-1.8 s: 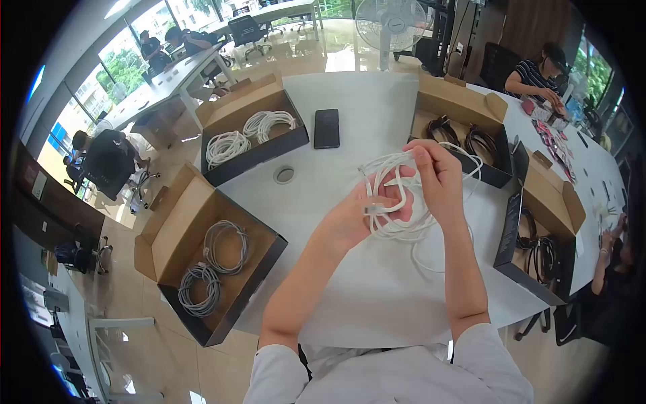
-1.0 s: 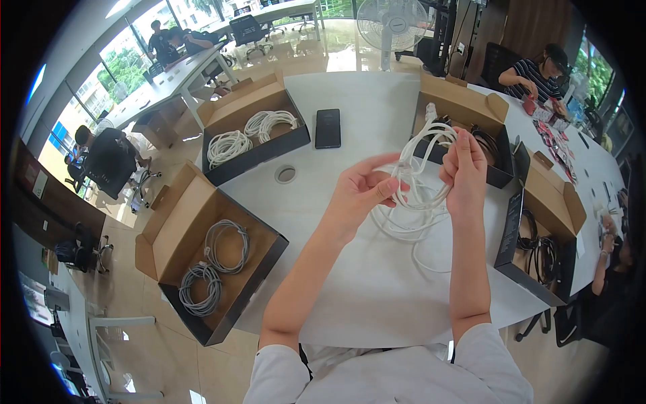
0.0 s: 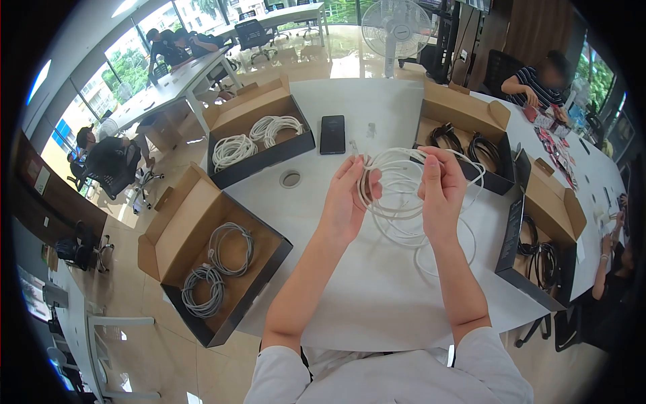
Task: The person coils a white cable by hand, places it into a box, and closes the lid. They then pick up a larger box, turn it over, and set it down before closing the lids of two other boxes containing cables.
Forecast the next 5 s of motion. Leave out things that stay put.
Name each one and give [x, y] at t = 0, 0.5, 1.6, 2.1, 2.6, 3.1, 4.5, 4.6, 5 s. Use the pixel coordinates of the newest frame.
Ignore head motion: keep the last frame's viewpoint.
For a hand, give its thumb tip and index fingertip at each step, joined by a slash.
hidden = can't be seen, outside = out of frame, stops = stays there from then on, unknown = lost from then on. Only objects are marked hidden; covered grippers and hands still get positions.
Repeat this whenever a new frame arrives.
white coiled cable: [396, 182] [397, 186] [402, 190] [399, 192] [405, 179] [276, 116] [275, 125] stops
thick white cable: [404, 227] [404, 227] [404, 227] [404, 227] [404, 227] [404, 227] [424, 209] [438, 190] [425, 128]
left hand: [357, 158]/[370, 160] [360, 160]/[370, 163] [364, 160]/[375, 207] [365, 189]/[373, 241] [371, 182]/[375, 179] [256, 127]/[261, 129] [391, 162]/[386, 159] [382, 131]/[383, 136] [305, 84]/[315, 76]
right hand: [431, 156]/[420, 153] [427, 157]/[418, 154] [419, 150]/[405, 157] [432, 161]/[419, 175] [453, 146]/[437, 155] [440, 152]/[445, 130] [491, 143]/[485, 136] [484, 146]/[478, 139] [387, 214]/[394, 155]

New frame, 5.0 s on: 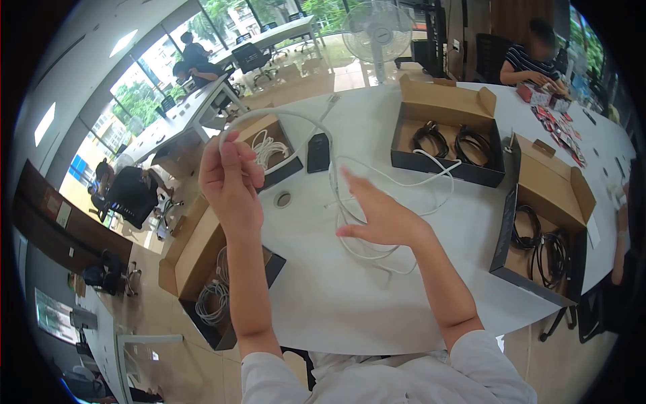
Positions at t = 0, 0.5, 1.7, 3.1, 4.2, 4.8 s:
thick white cable: [298, 162] [253, 190] [314, 266] [376, 187] [363, 221] [277, 197]
left hand: [225, 143]/[235, 133] [173, 215]/[174, 203] [352, 270]/[366, 272] [321, 224]/[302, 172] [351, 218]/[369, 215] [254, 181]/[277, 169]
right hand: [339, 228]/[342, 173] [356, 203]/[364, 194] [308, 253]/[319, 221] [441, 152]/[424, 184] [388, 177]/[393, 186] [331, 202]/[337, 198]

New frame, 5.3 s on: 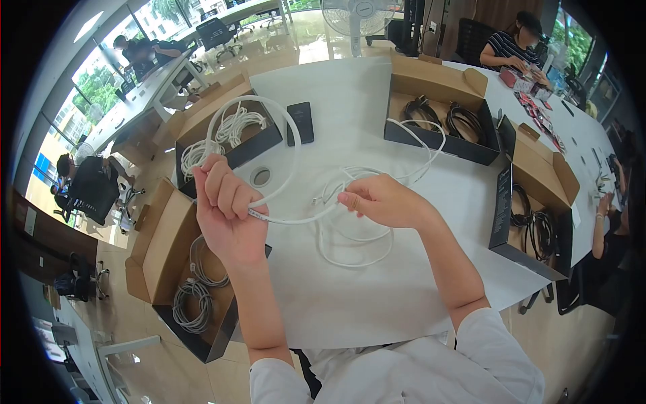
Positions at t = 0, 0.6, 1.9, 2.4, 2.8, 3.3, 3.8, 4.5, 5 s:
thick white cable: [262, 167] [224, 172] [338, 205] [375, 199] [370, 170] [351, 156] [306, 156] [283, 153] [291, 163]
thin white cable: [373, 177] [373, 177] [373, 177] [373, 177] [373, 177] [373, 177] [373, 177] [340, 169] [343, 166]
left hand: [194, 166]/[200, 176] [150, 187]/[161, 196] [323, 160]/[378, 202] [338, 190]/[350, 185] [337, 213]/[336, 142] [311, 162]/[331, 162] [262, 157]/[273, 153] [240, 158]/[246, 152] [251, 157]/[267, 159]
right hand: [339, 199]/[353, 208] [349, 244]/[352, 240] [366, 198]/[357, 177] [387, 176]/[388, 179] [427, 124]/[410, 142] [393, 134]/[380, 148] [356, 159]/[354, 139] [359, 183]/[353, 173] [362, 154]/[362, 136]

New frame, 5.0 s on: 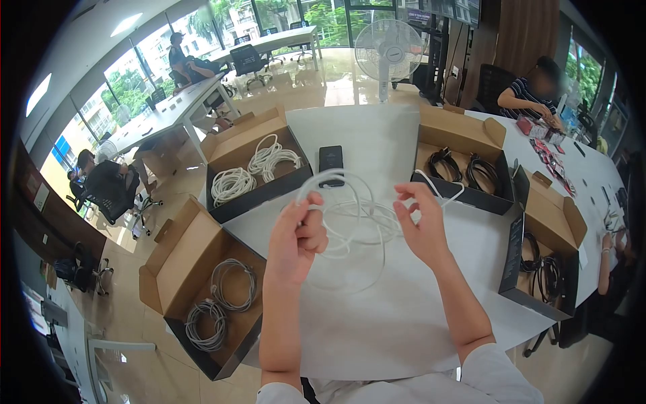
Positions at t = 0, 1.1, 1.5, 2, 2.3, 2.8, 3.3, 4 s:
thick white cable: [338, 210] [428, 199] [426, 208] [388, 203] [382, 222] [391, 227] [383, 226] [373, 228]
left hand: [301, 200]/[316, 203] [357, 242]/[347, 234] [341, 223]/[339, 220] [276, 195]/[285, 181] [319, 210]/[354, 198] [373, 224]/[383, 223] [343, 208]/[362, 226] [350, 235]/[360, 221]
right hand: [396, 205]/[398, 190] [484, 180]/[467, 207] [488, 178]/[478, 206] [473, 174]/[456, 201] [439, 189]/[425, 218] [428, 199]/[412, 210] [415, 191]/[401, 190] [408, 173]/[386, 194]

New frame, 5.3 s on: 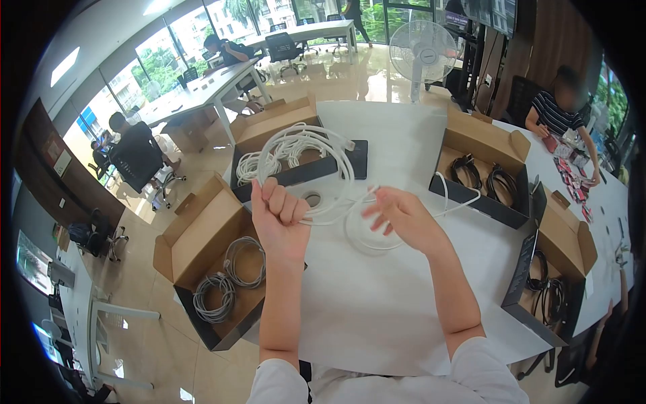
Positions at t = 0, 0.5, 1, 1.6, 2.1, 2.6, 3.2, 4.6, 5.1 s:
thick white cable: [306, 174] [366, 202] [363, 209] [376, 216] [341, 182] [293, 170] [335, 210] [455, 170] [466, 169]
thin white cable: [378, 220] [378, 220] [378, 220] [378, 220] [350, 228] [349, 218] [355, 223] [358, 219] [380, 228]
left hand: [254, 177]/[265, 199] [317, 176]/[318, 205] [340, 181]/[350, 179] [365, 209]/[365, 213] [291, 174]/[299, 195] [249, 177]/[257, 195] [352, 191]/[348, 216] [413, 303]/[407, 307] [326, 226]/[321, 222]
right hand: [379, 185]/[365, 205] [425, 155]/[394, 177] [384, 187]/[376, 197] [401, 188]/[396, 205] [410, 165]/[406, 155] [365, 204]/[364, 207] [376, 209]/[368, 196] [470, 152]/[458, 146] [484, 155]/[476, 146]

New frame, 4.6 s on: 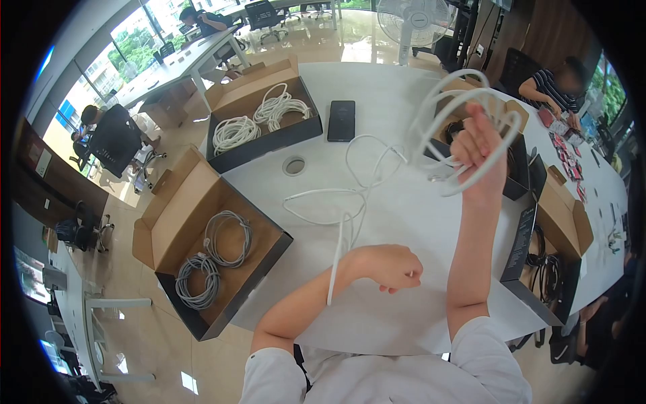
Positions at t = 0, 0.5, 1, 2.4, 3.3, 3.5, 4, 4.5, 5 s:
thick white cable: [464, 131] [475, 131] [399, 196] [354, 169] [374, 190] [370, 180] [290, 128] [361, 161] [369, 174]
thin white cable: [353, 187] [378, 196] [271, 173] stops
left hand: [413, 280]/[405, 284] [312, 194]/[307, 190] [398, 203]/[403, 196] [305, 136]/[310, 172] [362, 193]/[365, 174] [357, 170]/[362, 165] [241, 142]/[253, 143] [327, 150]/[332, 158] [356, 169]/[345, 154]
right hand: [481, 112]/[467, 105] [496, 118]/[486, 107] [402, 179]/[397, 173] [417, 134]/[379, 139] [393, 144]/[382, 163] [391, 141]/[380, 153] [402, 124]/[388, 129] [413, 123]/[390, 128] [395, 132]/[376, 148]

